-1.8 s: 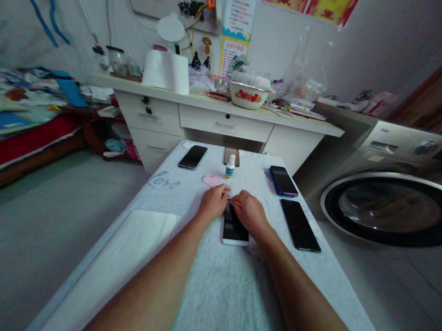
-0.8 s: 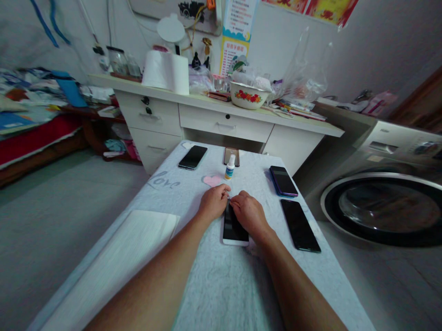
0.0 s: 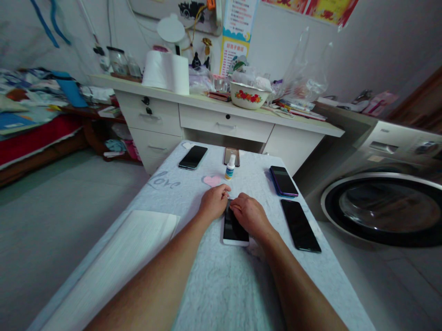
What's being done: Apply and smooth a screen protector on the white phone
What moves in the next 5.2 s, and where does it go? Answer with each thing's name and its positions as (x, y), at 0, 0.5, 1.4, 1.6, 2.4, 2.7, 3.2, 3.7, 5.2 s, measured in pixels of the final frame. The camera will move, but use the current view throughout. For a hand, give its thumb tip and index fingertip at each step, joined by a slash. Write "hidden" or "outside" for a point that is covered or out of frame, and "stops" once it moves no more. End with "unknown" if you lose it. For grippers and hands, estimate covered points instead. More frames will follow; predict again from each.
right hand: (234, 206)/(232, 211) (234, 201)/(233, 205) (231, 210)/(230, 217) (232, 214)/(229, 222) (227, 236)/(226, 244) (227, 241)/(227, 249) (227, 233)/(224, 239) (227, 209)/(225, 213) (230, 198)/(227, 200)

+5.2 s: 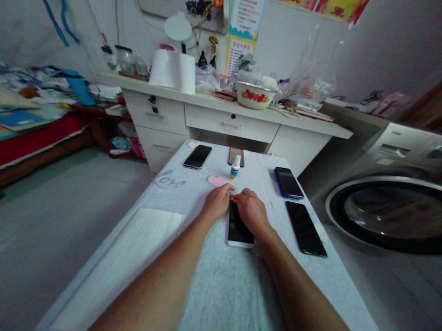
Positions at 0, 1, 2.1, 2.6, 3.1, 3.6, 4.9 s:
right hand: (236, 199)/(232, 200) (232, 222)/(227, 228) (239, 242)/(234, 252) (239, 238)/(234, 248) (236, 213)/(232, 218) (240, 200)/(237, 204) (235, 200)/(232, 202)

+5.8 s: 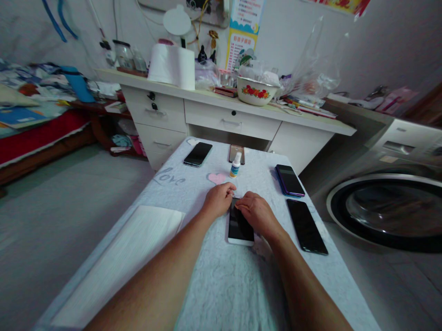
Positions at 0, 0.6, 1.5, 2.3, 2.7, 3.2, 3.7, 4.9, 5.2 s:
right hand: (240, 206)/(236, 210) (240, 211)/(235, 215) (236, 199)/(232, 199) (243, 198)/(240, 200) (241, 197)/(237, 200) (251, 199)/(247, 202) (250, 206)/(247, 207) (255, 220)/(253, 223) (253, 208)/(249, 210)

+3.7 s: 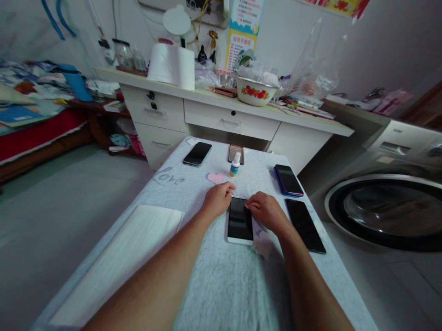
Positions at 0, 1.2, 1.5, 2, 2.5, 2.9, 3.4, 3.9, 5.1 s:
right hand: (249, 205)/(246, 207) (254, 219)/(252, 222) (252, 207)/(249, 209) (248, 199)/(245, 202) (242, 202)/(238, 205) (239, 207)/(236, 211) (241, 199)/(238, 201) (238, 207)/(235, 212) (241, 199)/(237, 201)

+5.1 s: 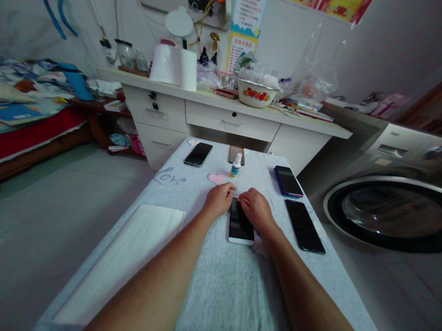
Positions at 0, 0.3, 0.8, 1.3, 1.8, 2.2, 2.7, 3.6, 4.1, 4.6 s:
right hand: (242, 199)/(238, 202) (239, 198)/(235, 200) (240, 199)/(235, 201) (235, 198)/(231, 198) (244, 199)/(240, 203) (250, 202)/(245, 203) (243, 200)/(240, 203) (245, 200)/(241, 202) (251, 202)/(248, 204) (253, 202)/(250, 204)

